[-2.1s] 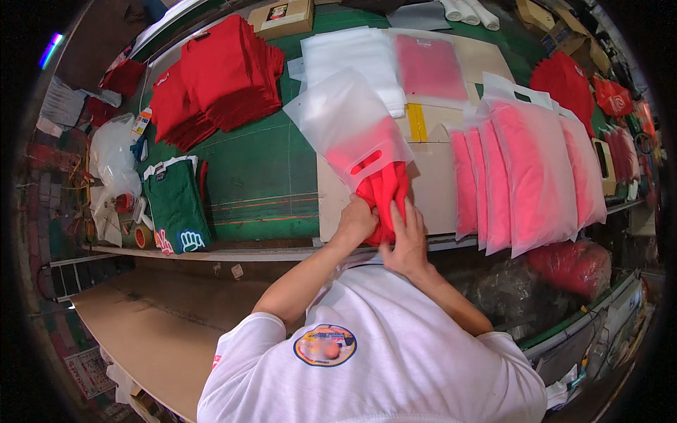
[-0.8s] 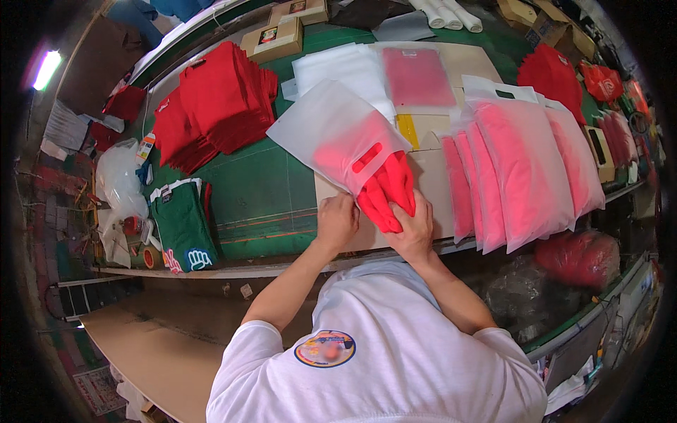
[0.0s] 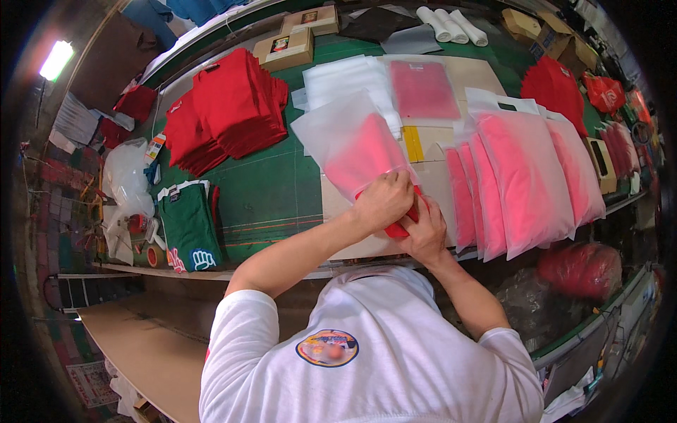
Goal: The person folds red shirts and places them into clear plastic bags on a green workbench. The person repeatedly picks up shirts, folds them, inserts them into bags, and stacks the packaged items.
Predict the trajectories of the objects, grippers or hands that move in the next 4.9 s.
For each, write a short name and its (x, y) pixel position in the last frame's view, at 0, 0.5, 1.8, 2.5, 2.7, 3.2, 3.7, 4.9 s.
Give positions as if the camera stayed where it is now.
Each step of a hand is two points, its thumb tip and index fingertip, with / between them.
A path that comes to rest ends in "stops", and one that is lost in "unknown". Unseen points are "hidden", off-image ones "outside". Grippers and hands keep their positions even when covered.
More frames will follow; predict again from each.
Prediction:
folded red shirt: (372, 171) (383, 164) (378, 162) (361, 178) (360, 184) (362, 189) (363, 185) (348, 195)
frosted plastic bag with handle: (354, 148) (368, 145) (379, 168) (363, 185) (362, 189) (365, 197) (367, 192) (353, 201)
left hand: (396, 193)/(395, 185) (382, 214)/(389, 199) (382, 235)/(388, 219) (384, 258)/(390, 242) (389, 258)/(393, 242) (357, 210)/(360, 186) (354, 196)/(351, 171) (327, 176)/(325, 155)
right hand: (394, 227)/(396, 210) (397, 219)/(408, 198) (383, 207)/(394, 185) (380, 246)/(380, 222) (372, 238)/(368, 217) (367, 229)/(369, 203) (363, 207)/(371, 178) (350, 237)/(344, 215)

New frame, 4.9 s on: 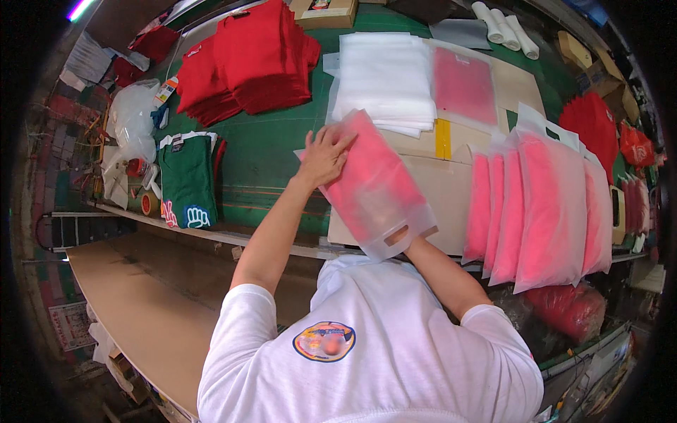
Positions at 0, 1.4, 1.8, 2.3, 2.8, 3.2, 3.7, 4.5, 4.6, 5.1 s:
folded red shirt: (365, 177) (365, 172) (364, 171) (367, 168) (364, 171) (363, 170) (363, 171) (361, 167) (363, 166) (349, 155)
frosted plastic bag with handle: (369, 184) (370, 179) (369, 176) (371, 175) (370, 177) (368, 178) (368, 179) (367, 175) (367, 174) (353, 163)
left hand: (346, 152)/(348, 129) (349, 145)/(357, 133) (348, 142)/(358, 132) (347, 157)/(355, 139) (352, 158)/(357, 139) (356, 154)/(360, 134) (358, 155)/(362, 135) (385, 171)/(385, 147) (383, 174)/(383, 152) (353, 230)/(350, 220)
right hand: (357, 221)/(355, 196) (353, 203)/(341, 197) (348, 199)/(335, 187) (347, 201)/(335, 181) (372, 204)/(404, 168) (373, 224)/(392, 177) (364, 225)/(391, 179) (360, 216)/(388, 173) (357, 213)/(382, 176) (346, 200)/(371, 163)

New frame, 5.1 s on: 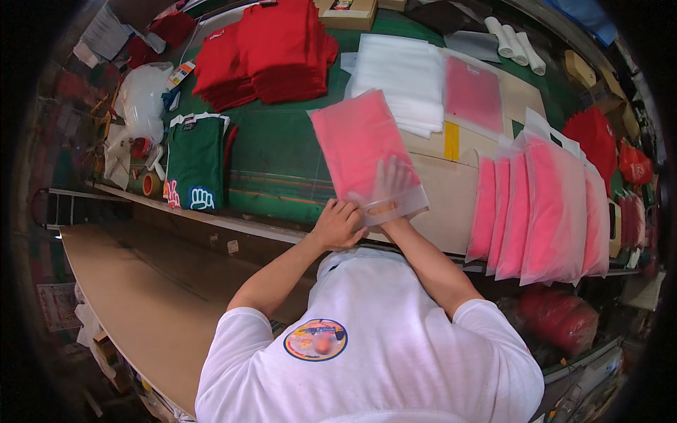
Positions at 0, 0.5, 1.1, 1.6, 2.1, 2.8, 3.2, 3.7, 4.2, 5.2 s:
left hand: (361, 222)/(359, 212) (347, 207)/(342, 204) (344, 205)/(337, 201) (345, 203)/(337, 196) (347, 202)/(339, 193) (349, 202)/(340, 190) (356, 204)/(346, 190) (370, 207)/(361, 188) (361, 211)/(356, 189) (342, 197)/(345, 196)
right hand: (355, 193)/(383, 158) (348, 189)/(384, 157) (356, 189)/(380, 158) (389, 199)/(387, 191) (376, 185)/(385, 178) (377, 180)/(387, 178) (388, 215)/(394, 213) (371, 205)/(389, 198) (381, 197)/(391, 196) (391, 182)/(404, 169)

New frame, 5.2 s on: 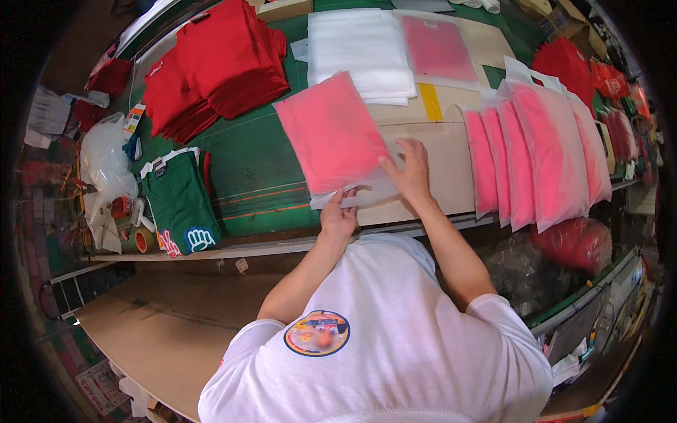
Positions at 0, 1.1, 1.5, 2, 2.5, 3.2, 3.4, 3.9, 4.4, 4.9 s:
frosted plastic bag with handle: (336, 144) (323, 151) stops
left hand: (338, 189)/(340, 186) (308, 191)/(300, 192) (312, 190)/(295, 191) (319, 189)/(306, 188) (318, 192)/(300, 187) (328, 194)/(309, 192) (330, 193)/(312, 191) (332, 194)/(315, 190) (321, 191)/(309, 186) (333, 193)/(324, 191)
right hand: (384, 161)/(393, 145) (316, 179)/(303, 168) (318, 176)/(304, 166) (319, 175)/(305, 163) unknown

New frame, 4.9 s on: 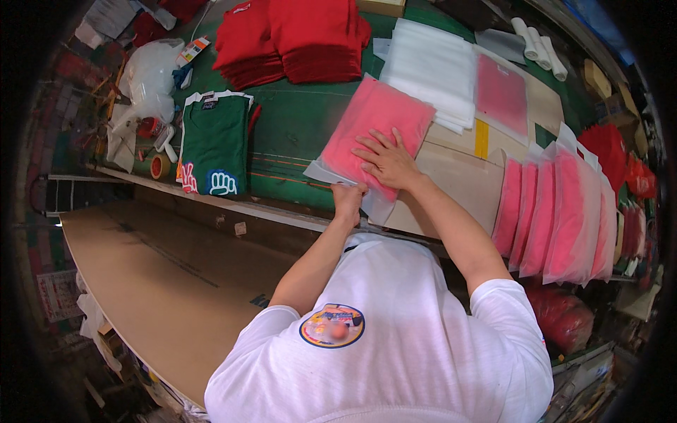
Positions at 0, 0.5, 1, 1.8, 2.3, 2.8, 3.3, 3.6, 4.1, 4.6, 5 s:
folded red shirt: (378, 136) (379, 137) (394, 137) (390, 138) stops
frosted plastic bag with handle: (372, 147) (375, 147) (394, 146) (389, 148) (391, 149) stops
left hand: (366, 188)/(357, 183) (378, 189)/(375, 186) (408, 185)/(406, 184) (400, 191)/(394, 185) (391, 192)/(385, 187) (356, 192)/(344, 188) (347, 192)/(338, 188) (352, 194)/(346, 187) (365, 200)/(359, 194) stops
right hand: (364, 166)/(355, 150) (376, 165)/(372, 147) (420, 189)/(436, 184) (420, 193)/(444, 185) (435, 195)/(452, 189) (438, 194)/(452, 187) (439, 193)/(453, 186) (432, 194)/(440, 193) (370, 200)/(377, 196) (392, 196)/(399, 194) (427, 188)/(435, 187)

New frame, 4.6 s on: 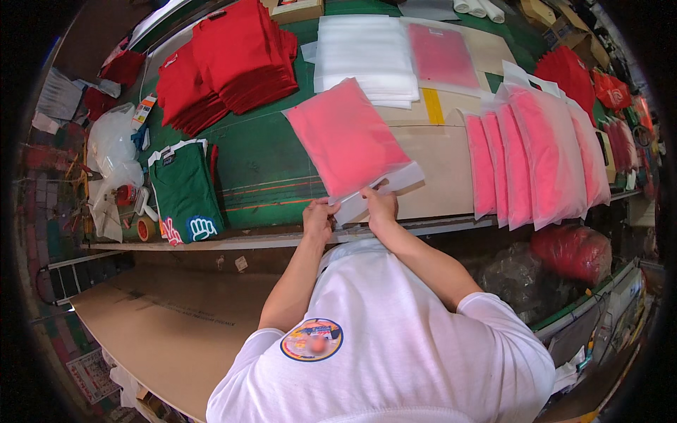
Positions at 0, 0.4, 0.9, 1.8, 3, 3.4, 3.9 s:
folded red shirt: (346, 139) (345, 139) (345, 140) (355, 149) (374, 166) stops
frosted plastic bag with handle: (351, 149) (350, 150) (350, 150) (359, 160) (372, 159) stops
left hand: (337, 202)/(329, 197) (334, 204)/(326, 198) (330, 207)/(326, 198) (323, 179)/(314, 163) (374, 173)/(368, 151) (376, 181)/(370, 158) (366, 163)/(347, 144)
right hand: (363, 190)/(370, 187) (394, 172)/(402, 169) (415, 164)/(422, 164) (409, 162)/(409, 156) (381, 171)/(384, 148) (382, 175)/(385, 151) (388, 168)/(399, 147)

